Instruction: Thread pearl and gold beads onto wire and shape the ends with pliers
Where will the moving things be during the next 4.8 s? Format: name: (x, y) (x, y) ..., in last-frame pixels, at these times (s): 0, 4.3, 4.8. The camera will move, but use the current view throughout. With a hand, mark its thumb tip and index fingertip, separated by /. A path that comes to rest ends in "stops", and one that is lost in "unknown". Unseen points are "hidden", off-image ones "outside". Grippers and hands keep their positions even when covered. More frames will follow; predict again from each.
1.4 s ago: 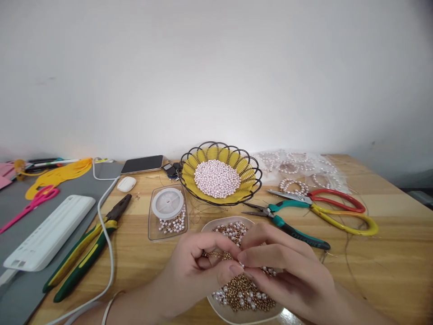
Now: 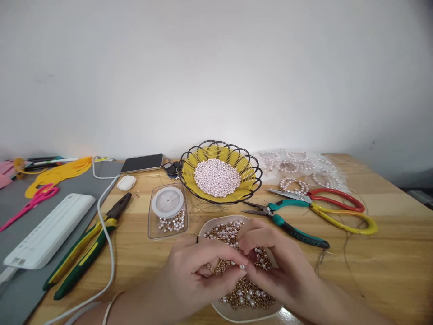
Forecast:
right hand: (241, 252)/(242, 258) (175, 286)/(175, 286) unknown

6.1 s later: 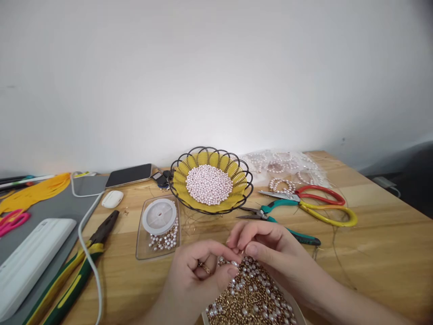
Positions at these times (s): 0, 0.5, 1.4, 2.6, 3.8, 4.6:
pearl and gold bead strand on wire: (233, 264) (237, 270) (236, 265) (231, 265) (219, 297) (222, 298)
left hand: (235, 266)/(237, 268) (238, 277)/(238, 278) (236, 269)/(238, 273) (229, 262)/(227, 272) (228, 247)/(226, 261) (232, 248)/(228, 265)
right hand: (246, 249)/(244, 249) (242, 260)/(242, 262) (238, 254)/(238, 260) (235, 263)/(231, 266) (237, 269)/(243, 267) (237, 271)/(241, 271)

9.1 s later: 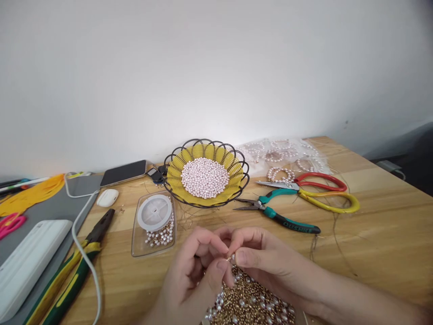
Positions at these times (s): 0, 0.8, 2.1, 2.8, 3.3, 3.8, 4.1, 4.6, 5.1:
pearl and gold bead strand on wire: (220, 289) (223, 273) (223, 256) (228, 263) (229, 266) (227, 262) (231, 263) (230, 265) (231, 271)
left hand: (224, 256)/(225, 257) (221, 250)/(229, 256) (223, 251)/(223, 251) (229, 266)/(229, 269) (229, 266)/(232, 280) (227, 262)/(227, 269) (228, 264)/(231, 275) (228, 266)/(230, 275) (231, 278)/(234, 279)
right hand: (235, 263)/(233, 258) (228, 254)/(225, 250) (236, 245)/(234, 260) (235, 247)/(235, 268) (234, 256)/(237, 275) (236, 252)/(234, 271) (236, 252)/(238, 271) (245, 222)/(244, 228) (298, 223)/(271, 200)

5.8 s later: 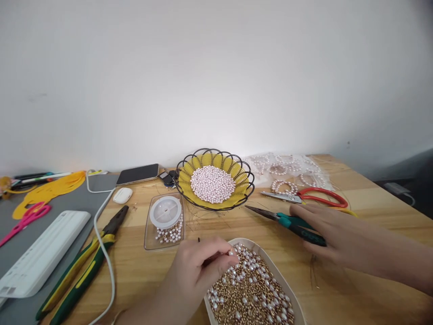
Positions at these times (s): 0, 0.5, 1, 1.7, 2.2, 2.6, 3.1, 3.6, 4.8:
pearl and gold bead strand on wire: (230, 255) (227, 256) (215, 279) (217, 276) (219, 277) (229, 258) (226, 252) (225, 249) (214, 257)
teal-handled needle-nose pliers: (289, 222) (281, 229) (270, 238) (269, 245) (270, 246) (272, 251) (267, 250) (262, 248) (264, 246)
left hand: (237, 254)/(232, 270) (235, 259)/(236, 271) (228, 245)/(234, 271) (228, 246)/(234, 275) (231, 250)/(240, 270) (236, 260)/(248, 274) (224, 254)/(234, 258) (222, 250)/(225, 264) (225, 250)/(233, 257)

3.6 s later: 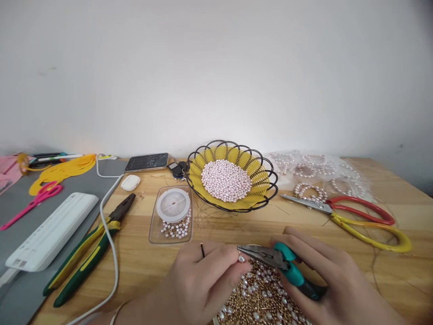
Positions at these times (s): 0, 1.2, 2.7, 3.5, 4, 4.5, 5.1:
pearl and gold bead strand on wire: (241, 259) (228, 268) (240, 262) (239, 262) (240, 263) (235, 276) (240, 260)
teal-handled needle-nose pliers: (283, 261) (286, 259) (290, 263) (290, 262) (290, 263) (292, 265) (287, 263)
left hand: (239, 263)/(240, 276) (243, 262)/(251, 271) (243, 268)/(260, 283) (239, 264)/(256, 279) (240, 267)/(255, 283) (236, 254)/(258, 275) (243, 270)/(248, 272)
right hand: (290, 264)/(270, 250) (290, 257)/(271, 246) (295, 262)/(271, 243) (297, 260)/(274, 241) (298, 260)/(272, 241) (297, 266)/(272, 242) (297, 266)/(269, 242)

